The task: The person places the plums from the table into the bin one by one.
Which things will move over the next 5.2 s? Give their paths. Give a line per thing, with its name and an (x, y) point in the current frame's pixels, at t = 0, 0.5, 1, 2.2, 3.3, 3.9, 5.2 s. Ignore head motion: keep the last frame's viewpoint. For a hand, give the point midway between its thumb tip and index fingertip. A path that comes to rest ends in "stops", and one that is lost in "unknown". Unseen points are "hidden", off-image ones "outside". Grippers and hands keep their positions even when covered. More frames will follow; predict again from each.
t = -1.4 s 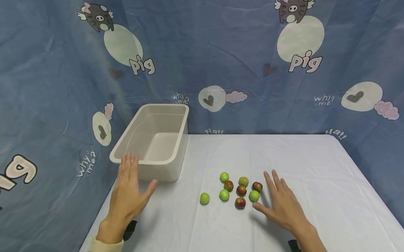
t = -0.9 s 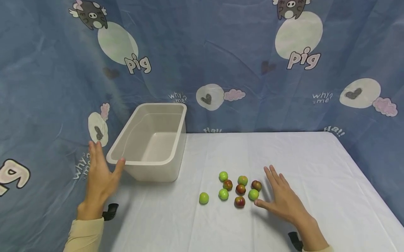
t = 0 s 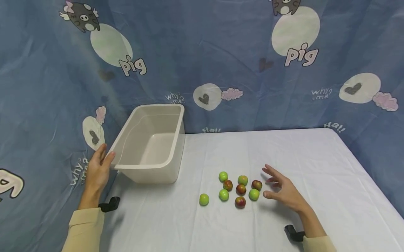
white plastic bin: (150, 143) (151, 143) (153, 144) (157, 151) (159, 166) (157, 169) (155, 168)
red plum: (257, 185) (257, 185) (257, 185) (256, 178) (217, 147) (189, 141) (170, 161)
left hand: (104, 147) (109, 148) (112, 150) (117, 162) (116, 177) (115, 179) (113, 180)
right hand: (257, 178) (257, 180) (251, 181) (248, 179) (211, 146) (189, 141) (167, 141)

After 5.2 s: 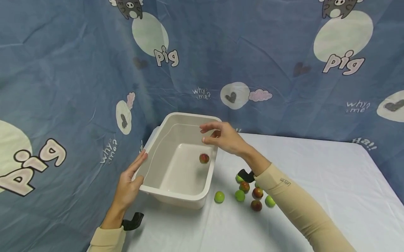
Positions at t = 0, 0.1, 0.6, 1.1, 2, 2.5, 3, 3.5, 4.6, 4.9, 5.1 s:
right hand: (195, 134) (197, 133) (209, 133) (242, 130) (283, 157) (282, 172) (277, 179) (275, 184) (268, 194) (266, 196) (265, 197)

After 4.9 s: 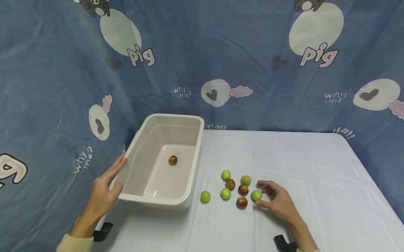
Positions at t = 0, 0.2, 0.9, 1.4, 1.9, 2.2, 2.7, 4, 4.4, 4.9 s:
green plum: (256, 196) (256, 196) (257, 194) (258, 190) (261, 181) (265, 173) (265, 165) (236, 141) (223, 137) (201, 135)
right hand: (249, 192) (248, 193) (248, 194) (250, 190) (254, 180) (256, 174) (257, 166) (228, 143) (214, 139) (191, 137)

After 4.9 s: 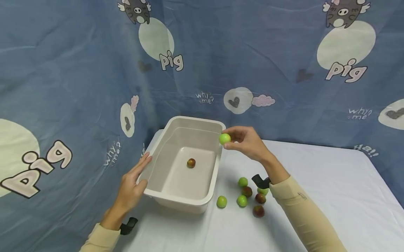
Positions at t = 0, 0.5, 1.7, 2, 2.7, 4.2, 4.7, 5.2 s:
green plum: (225, 139) (213, 140) (207, 154) stops
right hand: (217, 140) (204, 141) (223, 139) (234, 139) (261, 147) (267, 173) (264, 180) (259, 186)

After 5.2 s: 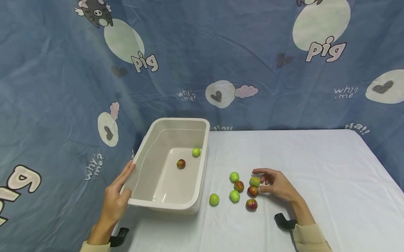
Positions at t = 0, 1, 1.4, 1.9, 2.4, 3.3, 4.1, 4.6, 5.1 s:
green plum with a reddish blush: (255, 181) (255, 182) (255, 181) (258, 176) (261, 170) (256, 153) (231, 138) (208, 134) (187, 135)
right hand: (249, 180) (248, 182) (249, 181) (251, 176) (253, 170) (248, 153) (226, 139) (206, 135) (189, 134)

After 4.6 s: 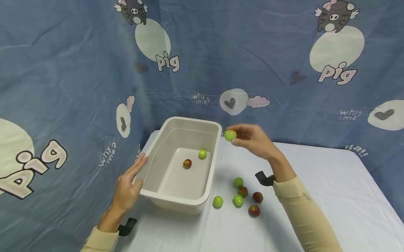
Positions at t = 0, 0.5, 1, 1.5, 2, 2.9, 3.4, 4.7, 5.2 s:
green plum with a reddish blush: (230, 135) (212, 133) (202, 133) (191, 192) stops
right hand: (223, 136) (206, 134) (197, 135) (196, 136) (210, 137) (253, 143) (267, 149) (262, 170) (258, 178)

